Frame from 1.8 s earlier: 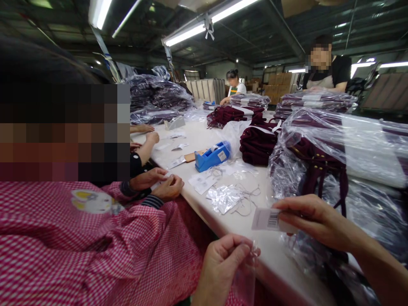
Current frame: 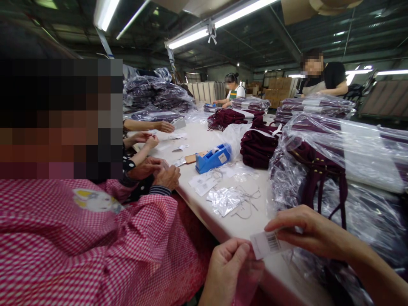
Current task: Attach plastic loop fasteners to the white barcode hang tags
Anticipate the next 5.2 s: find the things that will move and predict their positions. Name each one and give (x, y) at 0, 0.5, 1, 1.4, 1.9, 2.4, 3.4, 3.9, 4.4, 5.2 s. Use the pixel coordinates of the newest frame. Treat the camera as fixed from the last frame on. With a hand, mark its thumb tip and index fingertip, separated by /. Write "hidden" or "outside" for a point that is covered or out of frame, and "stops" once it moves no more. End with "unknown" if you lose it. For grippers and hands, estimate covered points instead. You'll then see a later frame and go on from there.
white barcode hang tag: (268, 243) (268, 245) (267, 245) (267, 247) (270, 252) (270, 248) (268, 245) (266, 245) (267, 251) (269, 252)
small clear plastic sleeve: (251, 279) (250, 275) (249, 274) (250, 273) (254, 276) (254, 277) (255, 273) (254, 274) (256, 275) (260, 275)
left hand: (251, 243)/(256, 252) (252, 245)/(256, 255) (250, 243)/(254, 251) (252, 243)/(252, 251) (258, 248)/(258, 252) (260, 249)/(254, 255) (257, 248)/(255, 253) (255, 249)/(250, 250) (255, 248)/(252, 251) (262, 251)/(258, 256)
right hand: (278, 236)/(267, 236) (279, 236)/(267, 241) (277, 237)/(266, 242) (278, 238)/(266, 243) (277, 240)/(266, 249) (282, 237)/(270, 241) (279, 238)/(268, 244) (279, 237)/(267, 241) (280, 242)/(267, 247) (280, 239)/(269, 245)

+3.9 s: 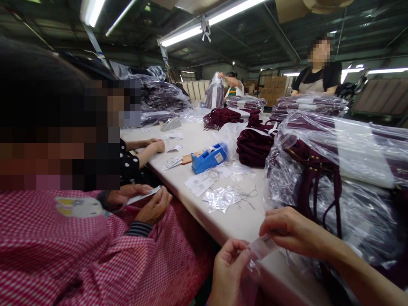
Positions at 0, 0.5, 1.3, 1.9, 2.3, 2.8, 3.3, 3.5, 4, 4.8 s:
white barcode hang tag: (263, 246) (264, 251) (266, 252) (261, 257) (247, 262) (237, 271) (216, 259) (219, 227) (228, 228) (225, 217)
small clear plastic sleeve: (251, 275) (253, 276) (257, 276) (255, 276) (244, 274) (236, 278) (215, 262) (217, 228) (228, 229) (223, 217)
left hand: (252, 250)/(247, 251) (251, 249)/(249, 252) (259, 251)/(256, 256) (258, 250)/(256, 254) (247, 244)/(248, 247) (243, 252)/(242, 258) (213, 236)/(217, 232) (220, 239)/(221, 229) (225, 234)/(223, 216) (219, 227)/(218, 220)
right hand: (275, 236)/(264, 242) (277, 241)/(264, 247) (277, 238)/(266, 245) (267, 241)/(257, 228) (256, 239)/(253, 243) (250, 259)/(240, 239) (229, 227)/(230, 235) (238, 216)/(239, 220) (246, 226)/(239, 224) (237, 219)/(239, 220)

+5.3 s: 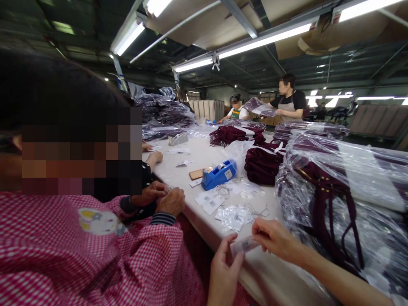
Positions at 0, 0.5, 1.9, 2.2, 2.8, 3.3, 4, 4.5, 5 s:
white barcode hang tag: (245, 246) (248, 245) (259, 219) (265, 211) (240, 217) (237, 222) stops
small clear plastic sleeve: (244, 247) (247, 246) (258, 221) (265, 214) (239, 220) (237, 226) stops
left hand: (242, 254)/(240, 242) (245, 251)/(241, 240) (245, 216)/(243, 222) (242, 212)/(242, 217) (238, 243)/(242, 231) (219, 220)/(219, 212) (217, 220)/(215, 212) (213, 222)/(209, 212) (214, 220)/(206, 209)
right hand: (257, 238)/(255, 239) (259, 243)/(262, 249) (266, 208)/(261, 205) (270, 202)/(267, 198) (245, 212)/(240, 209) (220, 191)/(221, 189) (219, 210)/(214, 201) (220, 207)/(219, 201) (224, 194)/(222, 193)

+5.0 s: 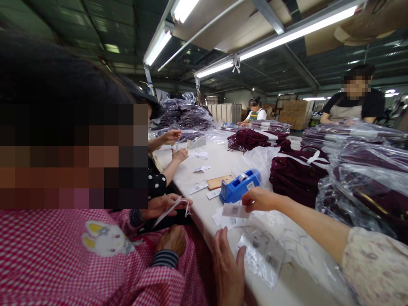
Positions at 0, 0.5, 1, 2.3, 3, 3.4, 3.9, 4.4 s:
white hang tag with string loop: (235, 210) (264, 213) (285, 205) outside outside outside outside (318, 301)
left hand: (237, 245)/(227, 229) (256, 233)/(247, 215) (302, 255)/(295, 241) (339, 202)/(332, 209) (378, 292)/(360, 288) outside (313, 298)/(319, 303) (294, 293)/(290, 264)
right hand: (249, 211)/(246, 210) (283, 219)/(278, 218) (298, 217)/(293, 211) (382, 213)/(375, 223) outside outside/(395, 224) (333, 295)/outside (334, 297)/outside

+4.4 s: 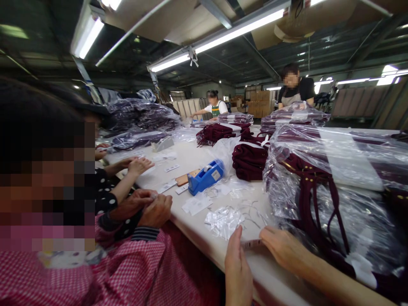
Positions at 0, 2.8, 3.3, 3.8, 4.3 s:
white hang tag with string loop: (251, 243) (242, 223) (280, 219) (289, 238) (299, 256)
small clear plastic sleeve: hidden (236, 175) (246, 227) (266, 283) (279, 291)
left hand: (241, 246)/(240, 228) (235, 163)/(236, 165) (250, 223)/(250, 227) (270, 275)/(276, 276) (286, 283)/(286, 291)
right hand: (267, 239)/(266, 247) (251, 226)/(256, 230) (283, 221)/(279, 226) (289, 238)/(295, 248) (301, 255)/(300, 261)

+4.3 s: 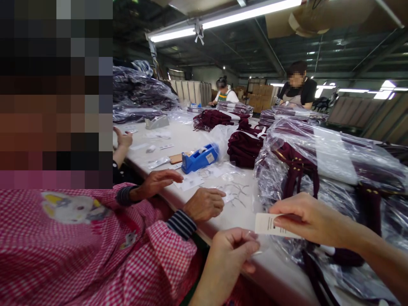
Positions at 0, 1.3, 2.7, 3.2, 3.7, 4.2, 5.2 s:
white hang tag with string loop: (275, 224) (277, 240) (256, 228) (251, 237) (245, 242) (216, 203) (223, 175)
small clear plastic sleeve: (253, 251) (258, 265) (248, 249) (248, 251) (243, 250) (214, 203) (223, 177)
left hand: (260, 245)/(260, 251) (256, 237)/(265, 253) (247, 234)/(248, 241) (247, 236)/(247, 238) (246, 237)/(246, 242) (208, 197)/(210, 189) unknown
right hand: (277, 223)/(275, 229) (277, 233)/(269, 237) (263, 224)/(259, 217) (255, 231)/(259, 240) (250, 247)/(241, 235) (221, 200)/(220, 205) (223, 169)/(224, 165)

